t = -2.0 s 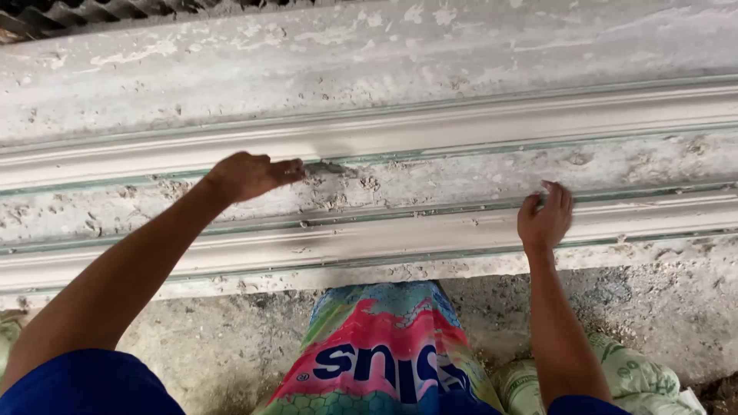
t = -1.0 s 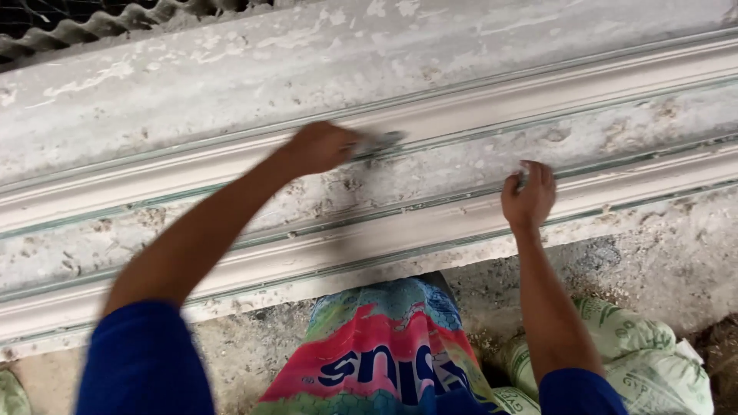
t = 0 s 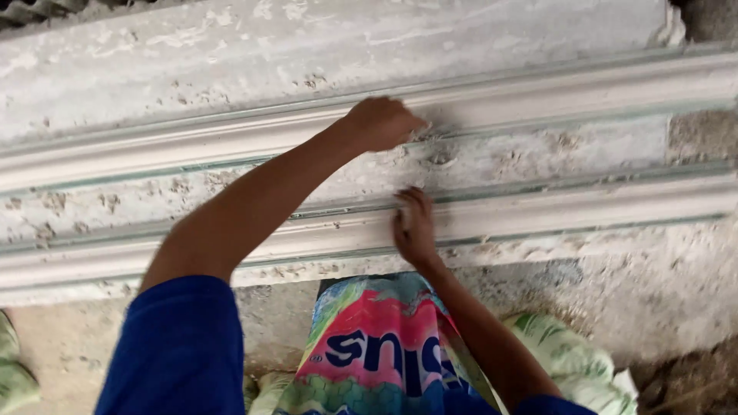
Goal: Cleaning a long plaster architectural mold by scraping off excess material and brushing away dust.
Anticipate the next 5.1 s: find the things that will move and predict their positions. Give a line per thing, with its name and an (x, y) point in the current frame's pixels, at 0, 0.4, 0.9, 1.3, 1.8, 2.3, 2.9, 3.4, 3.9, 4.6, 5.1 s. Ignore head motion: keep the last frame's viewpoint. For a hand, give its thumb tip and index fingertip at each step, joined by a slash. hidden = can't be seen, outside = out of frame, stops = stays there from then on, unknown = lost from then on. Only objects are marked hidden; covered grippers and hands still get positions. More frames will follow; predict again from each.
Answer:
metal putty knife: (422, 127) (306, 158) (328, 156) (347, 143) (376, 134) (406, 130) (419, 131) (420, 128) (429, 129) stops
left hand: (409, 136)/(415, 132) (296, 162)/(294, 151) (280, 158)/(317, 163) (329, 154)/(339, 144) (352, 141)/(369, 131) (391, 134)/(397, 128) (394, 141)/(407, 130) (394, 137)/(406, 129) (406, 135)/(414, 127) (415, 134)/(422, 123) (413, 133)/(416, 128)
right hand: (401, 211)/(396, 195) (569, 182)/(576, 165) (563, 189)/(567, 174) (562, 185)/(567, 170) (559, 184)/(567, 169) (559, 187)/(564, 173) (564, 185)/(565, 172) (564, 185)/(565, 173) (563, 186)/(566, 173) (559, 185)/(565, 173) (554, 186)/(563, 175)

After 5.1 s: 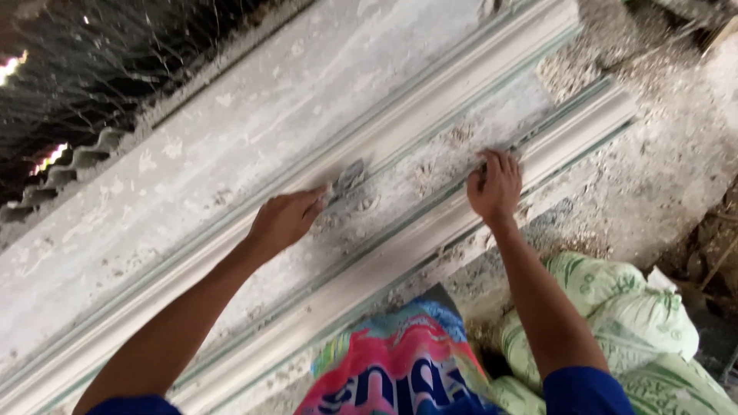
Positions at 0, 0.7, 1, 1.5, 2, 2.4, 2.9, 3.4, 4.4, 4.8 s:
metal putty knife: (339, 184) (362, 170) (359, 181) (365, 165) (383, 160) (444, 114) (479, 78) (534, 56) outside outside
left hand: (322, 203)/(326, 191) (348, 186)/(348, 181) (346, 195)/(353, 186) (348, 181)/(352, 168) (365, 177)/(369, 162) (432, 130)/(431, 114) (466, 92)/(463, 87) (511, 74)/(530, 53) outside (461, 1)/outside
right hand: (477, 169)/(478, 155) (478, 168)/(476, 155) (477, 167)/(476, 154) (477, 168)/(479, 154) (478, 169)/(479, 155) (517, 140)/(518, 121) (563, 97)/(568, 75) (567, 96)/(574, 74) (569, 95)/(573, 81) (572, 94)/(575, 83)

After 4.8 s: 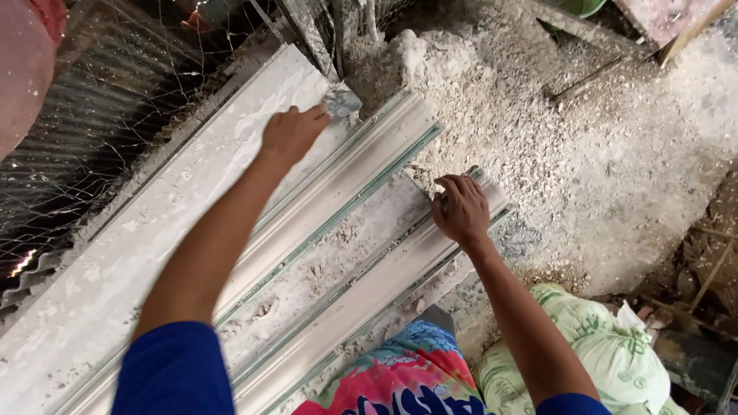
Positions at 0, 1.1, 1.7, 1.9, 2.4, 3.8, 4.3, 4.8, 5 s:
metal putty knife: (334, 106) (345, 92) (302, 123) (244, 264) outside outside outside outside outside
left hand: (315, 126)/(322, 122) (334, 109)/(344, 93) (296, 144)/(291, 115) (260, 296)/(241, 278) outside outside outside outside outside
right hand: (436, 195)/(437, 184) (438, 194)/(437, 184) (440, 193)/(435, 185) (444, 192)/(439, 180) (254, 349)/(244, 339) outside outside outside outside

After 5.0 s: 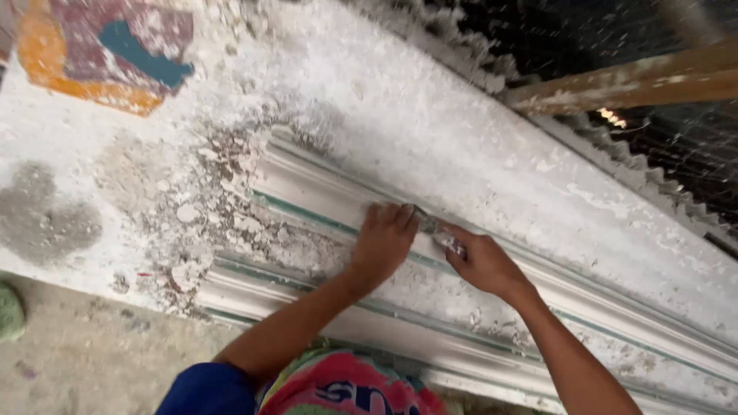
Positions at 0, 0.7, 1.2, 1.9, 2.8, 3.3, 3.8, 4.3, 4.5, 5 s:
metal putty knife: (434, 227) (288, 159) (362, 197) (309, 152) (263, 137) (429, 207) (360, 198) (419, 220) (383, 205) (467, 228)
left hand: (407, 230)/(413, 221) (258, 168)/(266, 153) (333, 199)/(344, 188) (279, 239)/(267, 213) (229, 146)/(231, 125) (408, 212)/(410, 199) (285, 192)/(348, 205) (368, 206)/(403, 224) (326, 189)/(366, 208) (452, 228)/(462, 222)
right hand: (449, 252)/(437, 228) (302, 182)/(294, 154) (371, 217)/(365, 193) (321, 173)/(322, 159) (507, 310)/(528, 305) (503, 326)/(521, 318) (517, 348)/(527, 336) (512, 341)/(522, 334) stops

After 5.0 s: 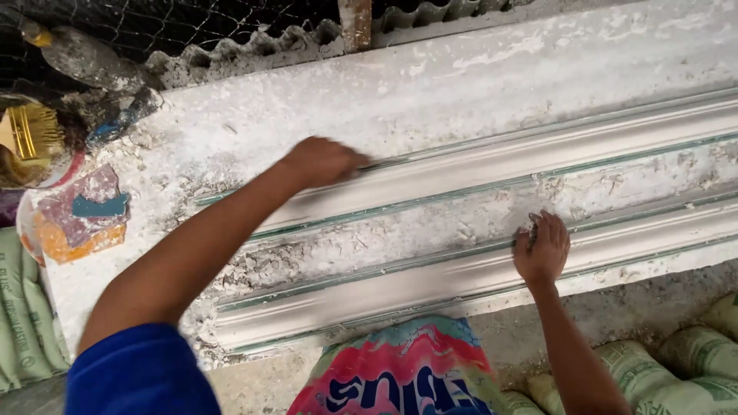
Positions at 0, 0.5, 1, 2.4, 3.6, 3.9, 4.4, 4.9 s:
metal putty knife: (371, 165) (431, 145) (340, 179) (588, 118) (514, 136) (526, 129) (728, 89) (695, 108)
left hand: (355, 173)/(367, 163) (414, 161)/(420, 146) (294, 194)/(325, 186) (568, 132)/(574, 119) (506, 141)/(504, 128) (513, 137)/(513, 123) (721, 98)/(707, 90) (678, 117)/(682, 107)
right hand: (526, 231)/(532, 217) (523, 230)/(532, 216) (521, 229)/(533, 214) (683, 196)/(688, 179) (675, 194)/(688, 178) (686, 193)/(696, 177) outside outside

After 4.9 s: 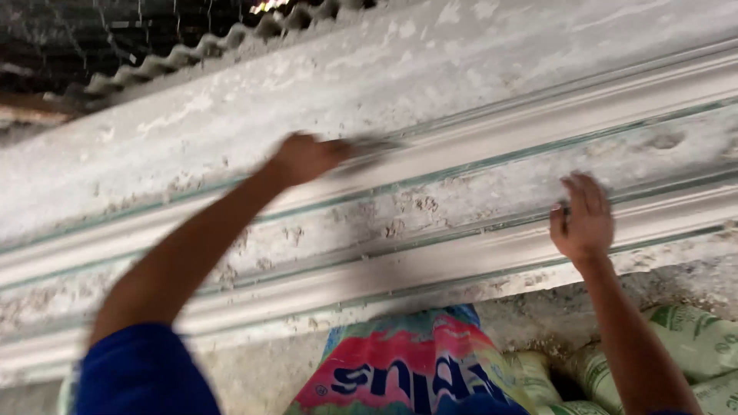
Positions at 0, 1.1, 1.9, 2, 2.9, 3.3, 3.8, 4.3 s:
metal putty knife: (362, 148) (541, 81) (542, 109) (601, 83) (680, 51) (532, 101) outside (595, 74)
left hand: (336, 160)/(349, 147) (522, 95)/(524, 81) (501, 117)/(551, 103) (559, 99)/(592, 86) (661, 67)/(661, 50) (487, 114)/(524, 101) outside (591, 83)/(570, 71)
right hand: (558, 203)/(565, 180) (557, 206)/(566, 178) outside outside outside outside outside outside

